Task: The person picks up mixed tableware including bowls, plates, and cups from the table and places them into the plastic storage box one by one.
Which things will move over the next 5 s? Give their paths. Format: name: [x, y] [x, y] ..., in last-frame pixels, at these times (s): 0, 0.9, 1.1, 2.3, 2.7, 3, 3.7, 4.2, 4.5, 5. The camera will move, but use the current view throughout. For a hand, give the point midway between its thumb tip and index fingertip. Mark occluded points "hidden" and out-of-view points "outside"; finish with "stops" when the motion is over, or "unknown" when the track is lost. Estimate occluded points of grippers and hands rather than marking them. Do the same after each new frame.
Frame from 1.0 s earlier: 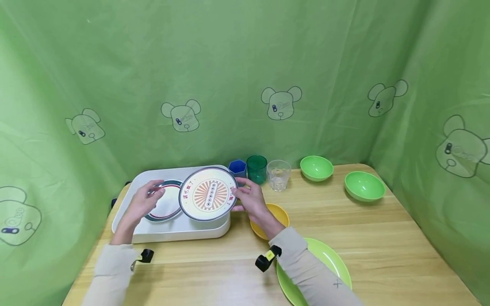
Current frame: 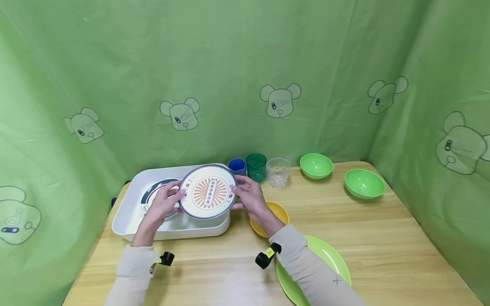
white plate with orange sunburst pattern: [207, 192] [205, 193] [204, 193] [174, 192] [168, 192] [165, 193] [163, 197] [159, 199] stops
left hand: [197, 186] [195, 187] [193, 187] [164, 190] [158, 192] [155, 194] [153, 198] [148, 201] stops
right hand: [245, 181] [244, 183] [243, 185] [260, 187] [271, 191] [278, 195] [298, 198] [305, 208] [308, 216] [315, 232]

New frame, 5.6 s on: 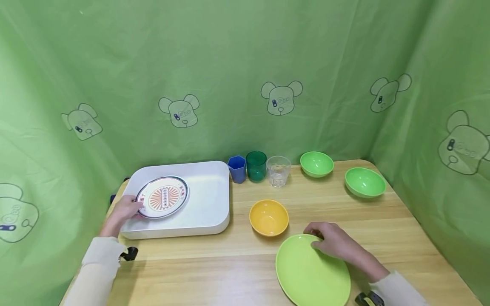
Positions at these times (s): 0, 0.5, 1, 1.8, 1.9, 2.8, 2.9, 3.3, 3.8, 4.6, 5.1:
lime green plate: [313, 271] [314, 271] [314, 270] [321, 269] [321, 269] [321, 262] [320, 261] [316, 250] [308, 228] [298, 212] [292, 206]
left hand: [154, 205] [152, 202] [149, 192] [139, 196] [138, 196] stops
right hand: [318, 240] [321, 240] [322, 236] [330, 233] [331, 233] [338, 229] [338, 227] [341, 219] [342, 206] [335, 196] [328, 192]

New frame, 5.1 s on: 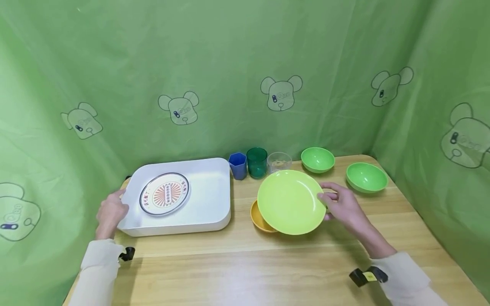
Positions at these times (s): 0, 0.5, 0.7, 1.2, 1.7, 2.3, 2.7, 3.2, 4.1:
lime green plate: [292, 202] [281, 197] [276, 195] [267, 191] [259, 189] [249, 186] [243, 186] [236, 186] [224, 184]
right hand: [329, 188] [317, 184] [313, 182] [305, 179] [296, 176] [285, 174] [278, 174] [272, 174] [260, 172]

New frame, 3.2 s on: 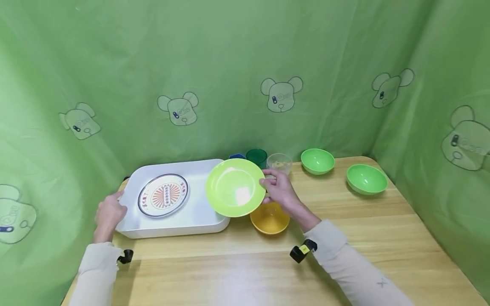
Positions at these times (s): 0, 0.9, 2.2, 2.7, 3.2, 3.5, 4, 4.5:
lime green plate: [236, 188] [223, 185] [217, 186] [217, 185] [217, 186] [218, 187] [204, 186] [185, 185]
left hand: [137, 199] [137, 197] [190, 177] [202, 179] [206, 183] [206, 183] [193, 184] [175, 185]
right hand: [272, 175] [260, 174] [254, 175] [254, 175] [255, 175] [256, 176] [258, 182] [267, 192]

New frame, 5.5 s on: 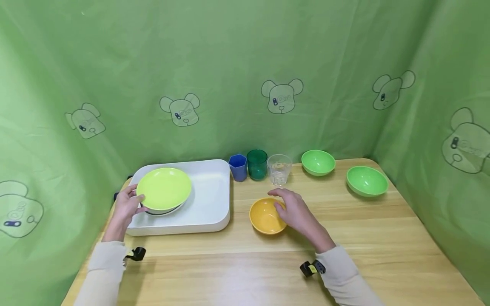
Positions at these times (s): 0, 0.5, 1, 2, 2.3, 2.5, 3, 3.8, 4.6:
yellow-orange bowl: [269, 216] [269, 216] [269, 216] [268, 215] [268, 215] [268, 216] [269, 215] [271, 208] [265, 197]
left hand: [155, 190] [152, 193] [153, 195] [154, 198] [153, 196] [151, 193] [138, 190] [136, 198] [136, 199]
right hand: [283, 198] [286, 198] [288, 199] [293, 203] [292, 204] [292, 204] [294, 202] [297, 195] [291, 184]

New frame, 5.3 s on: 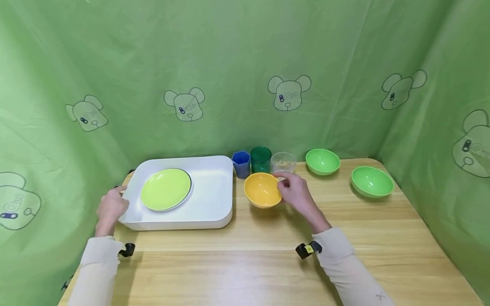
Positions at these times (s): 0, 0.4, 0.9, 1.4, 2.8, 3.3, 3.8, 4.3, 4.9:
yellow-orange bowl: [263, 190] [257, 186] [251, 181] [245, 177] [237, 173] [234, 172] [230, 172] [228, 173] [225, 173]
left hand: [139, 193] [139, 194] [139, 193] [139, 193] [171, 173] [184, 170] [209, 167] [220, 169] [223, 172]
right hand: [287, 180] [282, 175] [275, 170] [270, 166] [263, 163] [260, 163] [256, 164] [254, 163] [252, 165]

